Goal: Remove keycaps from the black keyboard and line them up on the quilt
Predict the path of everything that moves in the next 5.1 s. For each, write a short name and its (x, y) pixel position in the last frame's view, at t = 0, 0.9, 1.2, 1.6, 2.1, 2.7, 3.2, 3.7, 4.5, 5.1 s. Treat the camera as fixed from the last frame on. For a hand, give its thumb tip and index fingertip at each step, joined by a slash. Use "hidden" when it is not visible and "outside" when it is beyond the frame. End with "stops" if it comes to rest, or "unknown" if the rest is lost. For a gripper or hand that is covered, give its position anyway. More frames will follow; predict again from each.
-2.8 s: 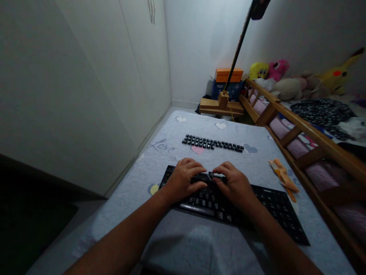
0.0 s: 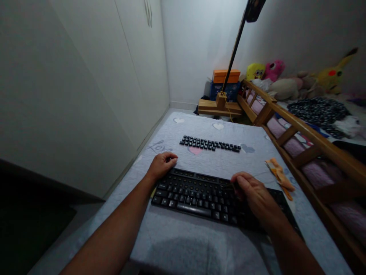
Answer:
wire keycap puller with black handle: (238, 185) (227, 198) (227, 200) (228, 201) (230, 201) (229, 199) (228, 195) (227, 194) (226, 187) (225, 183)
right hand: (237, 177)/(232, 184) (220, 197)/(219, 196) (222, 198)/(219, 198) (222, 198)/(219, 198) (224, 197)/(222, 200) (222, 196)/(222, 198) (220, 194)/(220, 194) (219, 195)/(218, 194) (219, 190)/(219, 189) (218, 188)/(218, 185)

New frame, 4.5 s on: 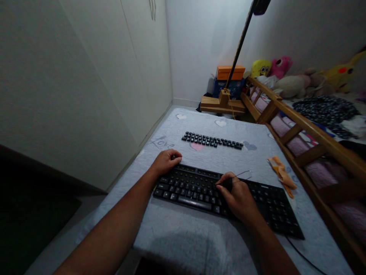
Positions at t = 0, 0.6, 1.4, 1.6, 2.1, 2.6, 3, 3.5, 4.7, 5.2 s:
wire keycap puller with black handle: (228, 183) (226, 179) (229, 177) (227, 178) (224, 182) (225, 184) (223, 182) (223, 177) (223, 144) (223, 144)
black keycap: hidden hidden hidden (209, 186) (209, 185) (211, 181) (210, 177) (212, 175) (219, 145) (220, 146)
left hand: (181, 159)/(181, 158) (181, 159)/(182, 159) (183, 158)/(183, 154) (199, 175)/(200, 168) (207, 184)/(208, 178) (206, 184)/(207, 180) (208, 184)/(208, 178) (205, 181)/(207, 173) (176, 151)/(178, 151) (177, 151)/(178, 151)
right hand: (220, 185)/(220, 184) (220, 183)/(219, 181) (219, 181)/(221, 178) (218, 180)/(218, 179) (214, 182)/(214, 180) (218, 183)/(216, 182) (220, 183)/(212, 177) (218, 177)/(215, 174) (222, 147)/(220, 146) (222, 147)/(220, 146)

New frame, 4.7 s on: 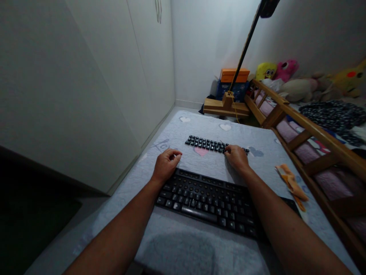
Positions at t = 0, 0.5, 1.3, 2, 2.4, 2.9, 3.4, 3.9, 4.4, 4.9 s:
wire keycap puller with black handle: (228, 149) (228, 149) (252, 195) (245, 207) (246, 209) (246, 208) (246, 206) (244, 201) (246, 197) (241, 200)
left hand: (180, 156)/(182, 156) (180, 156)/(182, 156) (182, 158)/(183, 158) (184, 162)/(184, 162) stops
right hand: (227, 153)/(225, 151) (227, 153)/(225, 151) (251, 183)/(245, 192) (236, 204)/(235, 203) (238, 206)/(235, 207) (239, 204)/(236, 206) (239, 202)/(237, 206) (238, 198)/(236, 202) (239, 195)/(237, 199) (232, 199)/(232, 200)

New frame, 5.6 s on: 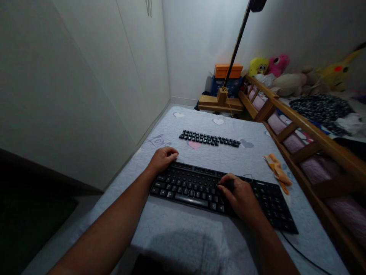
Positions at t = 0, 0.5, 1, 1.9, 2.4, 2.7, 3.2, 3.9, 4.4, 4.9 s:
wire keycap puller with black handle: (229, 183) (228, 177) (228, 176) (228, 177) (221, 181) (221, 182) (230, 182) (221, 180) (216, 180) (223, 166)
black keycap: hidden hidden hidden (209, 185) (209, 185) (207, 182) (211, 179) (209, 175) (207, 176) (213, 165)
left hand: (177, 155)/(178, 155) (177, 155)/(178, 155) (177, 155)/(178, 155) (195, 173)/(199, 168) (204, 183)/(207, 176) (205, 182)/(207, 178) (205, 179)/(206, 174) (206, 181)/(207, 175) (207, 180)/(208, 175) (202, 172)/(203, 163)
right hand: (221, 185)/(221, 184) (221, 182)/(220, 181) (220, 181)/(221, 180) (218, 178)/(218, 178) (211, 181)/(210, 180) (211, 181)/(210, 181) (221, 182)/(219, 186) (218, 181)/(211, 176) (213, 181)/(206, 176) (217, 168)/(214, 165)

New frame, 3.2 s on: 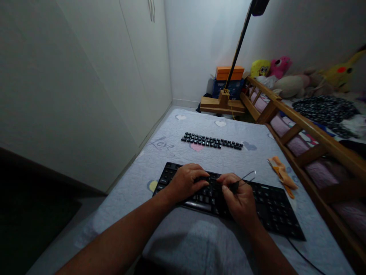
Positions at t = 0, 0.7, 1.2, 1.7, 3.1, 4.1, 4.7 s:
wire keycap puller with black handle: (233, 186) (224, 184) (220, 184) (226, 170) (226, 145) stops
black keycap: (214, 183) (213, 178) (211, 179) (216, 168) (224, 147) stops
left hand: (208, 183)/(209, 178) (210, 184)/(210, 179) (210, 184)/(211, 179) (205, 176)/(206, 166) (177, 151)/(177, 154) stops
right hand: (225, 186)/(223, 190) (221, 184)/(214, 180) (216, 184)/(209, 180) (221, 172)/(217, 168) (226, 149)/(224, 148) stops

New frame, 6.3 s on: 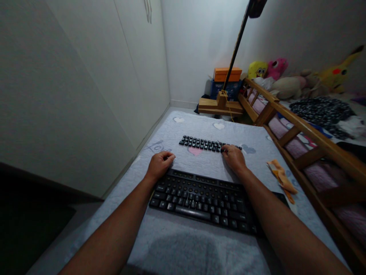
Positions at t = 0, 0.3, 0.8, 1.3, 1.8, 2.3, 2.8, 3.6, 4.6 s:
wire keycap puller with black handle: (224, 148) (224, 148) (225, 148) (243, 143) (250, 189) (244, 204) (241, 208) (243, 203) (240, 197)
right hand: (224, 152)/(221, 150) (224, 152)/(221, 150) (225, 152)/(221, 151) (234, 142)/(233, 150) (249, 180)/(244, 185) (234, 202)/(233, 200) (234, 206)/(232, 209) (236, 200)/(236, 204) (233, 199)/(231, 197)

